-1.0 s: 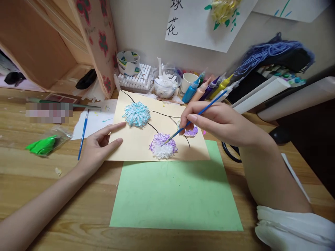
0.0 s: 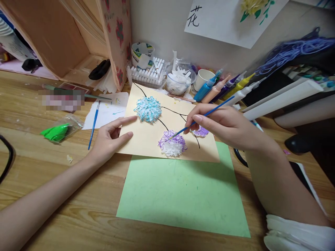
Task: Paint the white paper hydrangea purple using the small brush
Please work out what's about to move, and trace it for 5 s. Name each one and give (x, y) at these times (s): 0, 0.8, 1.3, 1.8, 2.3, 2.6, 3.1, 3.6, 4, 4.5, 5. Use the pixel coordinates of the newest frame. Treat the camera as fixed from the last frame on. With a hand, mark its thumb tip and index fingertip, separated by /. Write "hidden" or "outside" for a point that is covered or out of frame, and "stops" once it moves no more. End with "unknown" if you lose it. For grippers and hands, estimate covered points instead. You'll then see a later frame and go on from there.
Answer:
small blue paintbrush: (199, 119) (237, 107) (234, 110) (242, 103) (211, 120) (204, 125) (206, 127) (214, 128) (219, 128) (217, 130) (206, 130)
right hand: (192, 119)/(187, 129) (227, 109)/(228, 118) (222, 119)/(225, 126) (232, 106)/(228, 115) (201, 125)/(194, 133) (193, 129)/(188, 136) (196, 133)/(189, 137) (200, 134)/(194, 140) (202, 134)/(195, 142) (202, 134)/(196, 142) (199, 133)/(194, 140)

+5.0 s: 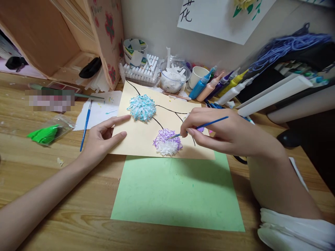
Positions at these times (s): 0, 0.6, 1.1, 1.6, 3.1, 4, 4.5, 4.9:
small blue paintbrush: (199, 128) (238, 103) (217, 106) (270, 80) (206, 129) (213, 133) (252, 97) (217, 103)
left hand: (129, 131)/(130, 117) (131, 130)/(130, 117) (130, 130)/(128, 118) (127, 130)/(128, 119) (129, 132)/(133, 129) (129, 132)/(133, 127) (128, 132)/(133, 131) (127, 132)/(133, 134)
right hand: (192, 132)/(187, 139) (218, 108)/(210, 117) (211, 109)/(226, 117) (265, 73)/(234, 99) (194, 121)/(194, 138) (197, 125)/(196, 142) (236, 81)/(229, 114) (201, 95)/(213, 114)

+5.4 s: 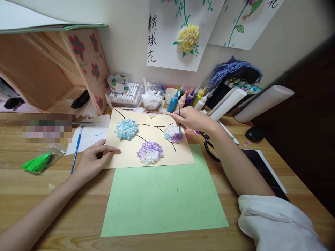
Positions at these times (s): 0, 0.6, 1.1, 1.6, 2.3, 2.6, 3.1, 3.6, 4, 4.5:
small blue paintbrush: (180, 119) (177, 140) (164, 147) (162, 149) (163, 149) (165, 146) (163, 147) (181, 118) (179, 120) (183, 119)
right hand: (169, 114)/(180, 125) (163, 135)/(168, 147) (149, 146)/(162, 152) (148, 149)/(163, 153) (148, 149)/(162, 153) (148, 147)/(162, 152) (148, 148)/(161, 152) (168, 112)/(181, 124) (167, 115)/(178, 125) (172, 106)/(177, 126)

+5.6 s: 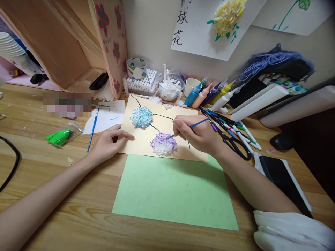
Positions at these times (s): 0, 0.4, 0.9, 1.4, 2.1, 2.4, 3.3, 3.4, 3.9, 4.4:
small blue paintbrush: (187, 128) (185, 129) (210, 109) (202, 113) (211, 111) (196, 124) (195, 130) (192, 131) (191, 133) (188, 135)
right hand: (172, 121)/(178, 138) (170, 122)/(177, 137) (194, 99)/(200, 121) (189, 108)/(200, 122) (195, 101)/(203, 120) (182, 117)/(188, 134) (176, 126)/(184, 139) (175, 128)/(184, 140) (175, 131)/(185, 141) (173, 134)/(186, 143)

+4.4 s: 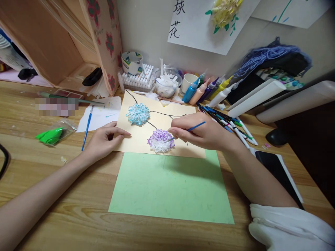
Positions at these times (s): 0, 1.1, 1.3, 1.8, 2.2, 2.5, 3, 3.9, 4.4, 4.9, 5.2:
small blue paintbrush: (185, 132) (203, 109) (200, 111) (212, 105) (195, 121) (192, 121) (193, 123) (193, 124) (192, 125) (194, 126) (205, 119)
right hand: (170, 131)/(183, 139) (187, 105)/(204, 115) (188, 107)/(205, 116) (195, 97)/(204, 116) (179, 117)/(188, 132) (176, 117)/(187, 132) (177, 120)/(187, 133) (176, 123)/(187, 135) (176, 125)/(188, 136) (176, 125)/(188, 137) (188, 113)/(197, 130)

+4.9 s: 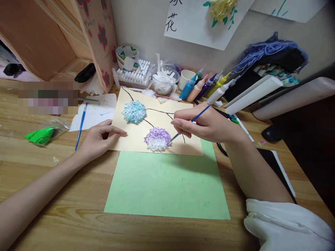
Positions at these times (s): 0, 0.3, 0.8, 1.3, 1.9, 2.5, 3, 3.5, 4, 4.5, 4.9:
small blue paintbrush: (190, 123) (201, 116) (199, 109) (199, 108) (217, 108) (187, 127) (188, 127) (198, 120) (195, 113) (195, 111) (201, 105)
right hand: (172, 123)/(184, 135) (184, 110)/(194, 128) (182, 103)/(199, 119) (184, 100)/(199, 115) (195, 99)/(201, 124) (168, 127)/(182, 140) (167, 127)/(181, 140) (178, 115)/(190, 132) (181, 107)/(197, 121) (182, 105)/(198, 118) (186, 101)/(202, 113)

